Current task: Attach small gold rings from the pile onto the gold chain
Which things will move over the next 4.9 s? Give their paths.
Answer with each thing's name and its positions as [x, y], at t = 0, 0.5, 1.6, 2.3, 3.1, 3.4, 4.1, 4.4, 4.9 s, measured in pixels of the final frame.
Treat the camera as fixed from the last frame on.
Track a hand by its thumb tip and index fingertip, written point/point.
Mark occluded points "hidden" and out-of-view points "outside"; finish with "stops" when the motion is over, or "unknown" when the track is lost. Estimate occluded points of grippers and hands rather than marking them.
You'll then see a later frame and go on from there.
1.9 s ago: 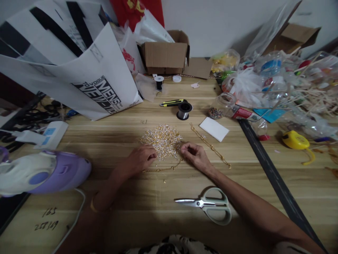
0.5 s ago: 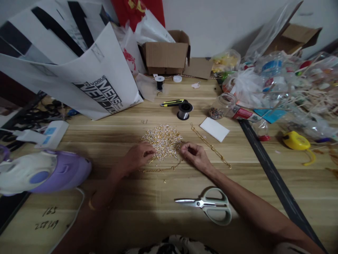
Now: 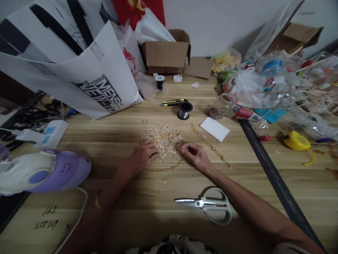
left hand: [159, 154]/[157, 157] [159, 156]/[158, 159] [158, 153]/[158, 156] [157, 153]/[157, 156] [153, 153]/[152, 157] [156, 151]/[155, 156] [153, 149]/[153, 152] stops

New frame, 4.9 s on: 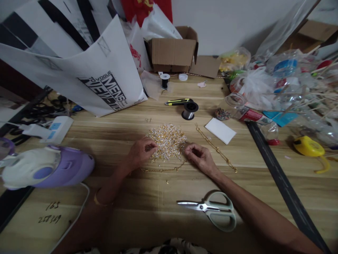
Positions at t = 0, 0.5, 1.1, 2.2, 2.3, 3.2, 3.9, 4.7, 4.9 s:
left hand: [157, 148]/[157, 149] [157, 147]/[157, 150] [157, 147]/[157, 149] [147, 154]/[147, 156] [148, 155]/[149, 157] [154, 153]/[153, 157] [154, 150]/[152, 154] [153, 152]/[154, 154] [153, 151]/[156, 153]

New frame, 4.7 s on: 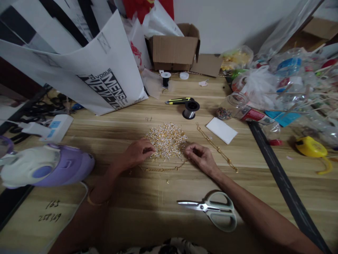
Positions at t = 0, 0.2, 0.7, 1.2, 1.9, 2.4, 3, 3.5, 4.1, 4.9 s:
left hand: [154, 151]/[154, 154] [154, 150]/[156, 152] [159, 149]/[158, 153] [154, 151]/[154, 154] [156, 149]/[156, 151] [159, 151]/[155, 152] [160, 146]/[156, 149] [158, 142]/[155, 145] [147, 137]/[145, 138] [127, 135]/[126, 137]

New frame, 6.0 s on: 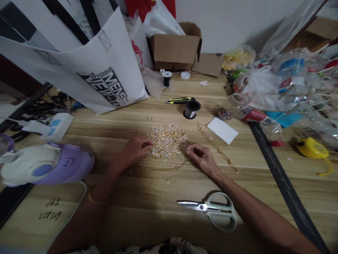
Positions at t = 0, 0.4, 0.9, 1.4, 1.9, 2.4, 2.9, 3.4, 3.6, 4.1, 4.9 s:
left hand: [152, 145]/[153, 147] [150, 144]/[152, 146] [149, 145]/[152, 142] [154, 145]/[155, 149] [153, 143]/[154, 146] [153, 144]/[153, 147] [154, 144]/[154, 147] [151, 144]/[153, 146] [155, 145]/[157, 146] [156, 144]/[162, 142] [152, 147]/[159, 148]

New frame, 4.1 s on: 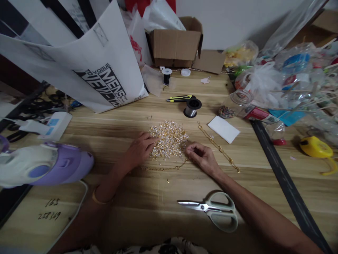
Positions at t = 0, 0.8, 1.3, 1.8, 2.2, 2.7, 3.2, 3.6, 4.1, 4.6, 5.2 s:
small gold ring: hidden hidden [156, 139] [185, 160] [184, 160] [182, 158] [181, 159] [180, 158] hidden hidden hidden
left hand: [156, 144]/[162, 141] [152, 146]/[159, 148] [156, 142]/[159, 141] [187, 161]/[184, 166] [182, 160]/[181, 166] [180, 158]/[180, 165] [181, 158]/[180, 164] [179, 156]/[180, 162] [176, 155]/[178, 159] [162, 142]/[165, 142] [155, 138]/[159, 135]
right hand: [187, 152]/[188, 154] [187, 152]/[188, 154] [188, 152]/[188, 153] [187, 162]/[184, 162] [186, 162]/[183, 162] [184, 160]/[183, 160] [185, 160]/[183, 161] [185, 160]/[183, 161] [186, 158]/[184, 160] [188, 156]/[186, 158] [188, 155]/[187, 158]

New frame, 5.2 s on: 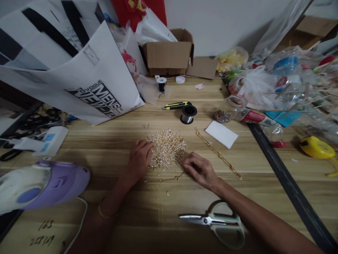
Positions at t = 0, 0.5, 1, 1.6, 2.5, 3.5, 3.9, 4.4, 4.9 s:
left hand: [152, 148]/[157, 145] [157, 152]/[161, 151] [154, 148]/[155, 150] [153, 147]/[154, 147] [164, 154]/[166, 149] [160, 153]/[161, 157] [156, 153]/[157, 156] [154, 149]/[154, 152] [154, 149]/[153, 150]

